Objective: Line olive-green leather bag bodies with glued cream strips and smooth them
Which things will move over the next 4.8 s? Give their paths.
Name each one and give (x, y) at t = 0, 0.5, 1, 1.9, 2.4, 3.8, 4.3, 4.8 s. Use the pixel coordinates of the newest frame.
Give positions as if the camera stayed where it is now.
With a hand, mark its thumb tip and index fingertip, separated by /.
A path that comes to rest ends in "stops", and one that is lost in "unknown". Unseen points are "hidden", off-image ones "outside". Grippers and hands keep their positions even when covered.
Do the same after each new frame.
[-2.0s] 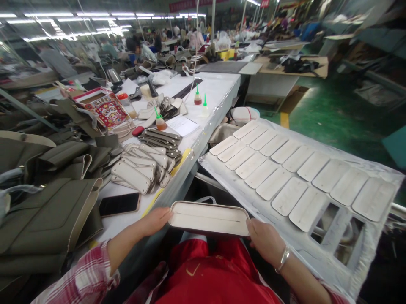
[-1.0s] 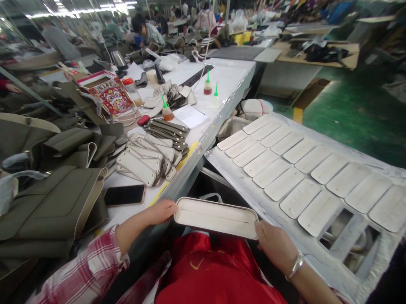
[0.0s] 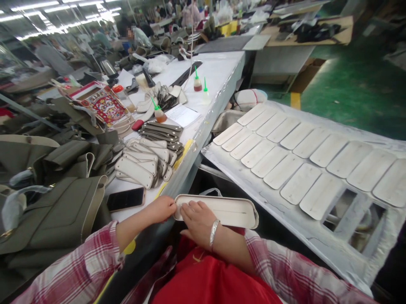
right hand: (179, 234)/(178, 209) (181, 234)/(179, 209) (182, 229)/(179, 208) (184, 229)/(181, 207) (184, 230)/(180, 207) (252, 210)/(259, 223) (256, 208)/(260, 222) (248, 207)/(258, 219)

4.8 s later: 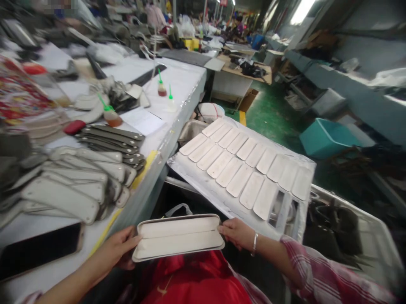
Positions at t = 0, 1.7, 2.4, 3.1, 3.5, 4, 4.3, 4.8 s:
olive-green leather bag with cream strip: (180, 236) (181, 248) (184, 251) (182, 244) (178, 248) (175, 246) (175, 246) (181, 243)
left hand: (143, 236)/(135, 244) (200, 231)/(209, 228) (196, 236)/(208, 232) (189, 234)/(201, 226) (171, 234)/(185, 229) (148, 241)/(163, 232) (137, 237)/(151, 234) (136, 243)/(154, 232)
right hand: (216, 226)/(226, 238) (219, 231)/(211, 228) unknown

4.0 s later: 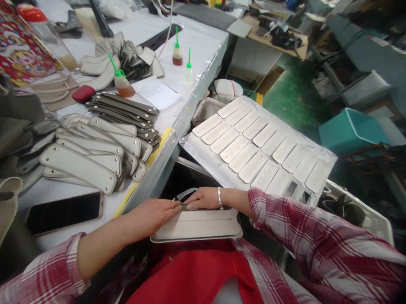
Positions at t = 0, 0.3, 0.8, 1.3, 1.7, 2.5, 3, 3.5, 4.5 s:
olive-green leather bag with cream strip: (195, 225) (195, 225) (199, 222) (195, 223) (194, 222) (195, 221) (193, 220) (195, 217) (195, 214)
left hand: (169, 217)/(183, 210) (159, 213)/(171, 211) (158, 218)/(174, 209) (220, 244)/(220, 238) (221, 242)/(221, 239) (221, 236)/(219, 236) (220, 230)/(218, 230) (212, 228)/(212, 223) (183, 228)/(181, 227)
right hand: (187, 209)/(182, 208) (170, 210)/(167, 208) (206, 208)/(201, 208) (247, 250)/(243, 237) (241, 242)/(237, 242) (239, 237)/(245, 228) (232, 232)/(227, 246) (221, 226)/(215, 237) (199, 222)/(194, 234)

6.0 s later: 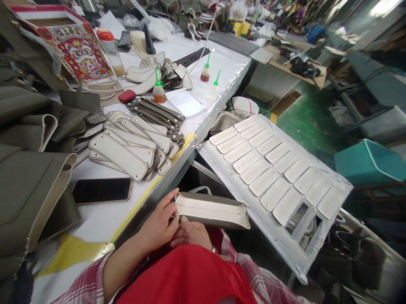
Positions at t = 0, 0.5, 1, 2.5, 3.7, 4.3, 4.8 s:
olive-green leather bag with cream strip: (211, 211) (220, 218) (217, 218) (209, 224) stops
yellow plastic scraper: (72, 252) (72, 252) (74, 259) (257, 218) stops
left hand: (177, 217)/(177, 221) (164, 232)/(167, 216) (92, 278)/(108, 254) (253, 231)/(258, 218) (250, 213)/(256, 214) (257, 226)/(261, 219) (253, 199)/(247, 217)

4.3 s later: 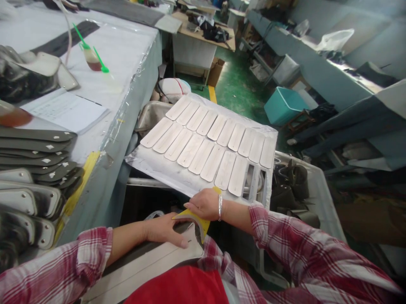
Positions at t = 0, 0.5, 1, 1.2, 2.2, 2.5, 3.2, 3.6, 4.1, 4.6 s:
olive-green leather bag with cream strip: (146, 267) (146, 262) (144, 266) (143, 268) (142, 271) (144, 273) (144, 273) (144, 272) (145, 275) (145, 277)
yellow plastic scraper: (199, 218) (203, 219) (201, 217) (200, 219) (203, 225) (205, 224) (202, 221) (197, 214) (200, 210) (206, 218)
left hand: (186, 246)/(198, 223) (180, 207)/(186, 227) unknown
right hand: (185, 205)/(195, 209) (183, 208)/(192, 211) (178, 207)/(187, 210) (178, 208)/(183, 209) (181, 208)/(185, 210) (181, 209)/(188, 212) (176, 214)/(178, 212) (168, 214)/(179, 215) (172, 220)/(181, 216) (177, 215)/(188, 217)

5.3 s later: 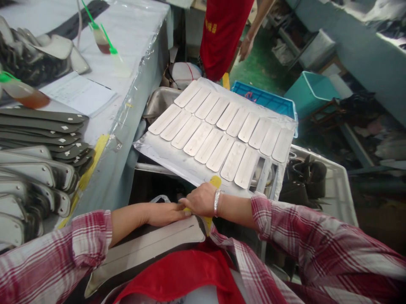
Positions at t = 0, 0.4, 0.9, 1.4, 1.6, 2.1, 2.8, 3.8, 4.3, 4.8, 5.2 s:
yellow plastic scraper: (206, 205) (206, 204) (207, 210) (210, 203) (208, 199) (214, 212) (234, 255) (227, 243) (207, 197) (205, 196) (221, 209)
left hand: (191, 212)/(196, 211) (192, 214)/(194, 211) (196, 216)/(194, 205) (180, 214)/(182, 203) (186, 208)/(189, 207) (194, 215)/(197, 210) (193, 239)/(190, 203) (188, 236)/(198, 212) (186, 236)/(195, 213) (199, 238)/(194, 209) (197, 235)/(196, 210)
right hand: (180, 200)/(191, 204) (179, 202)/(189, 205) (184, 201)/(192, 203) (190, 192)/(202, 195) (184, 194)/(196, 195) (188, 202)/(198, 202) (223, 245)/(219, 235) (224, 257)/(222, 242) (196, 197)/(191, 196) (195, 200)/(189, 197) (216, 211)/(214, 206)

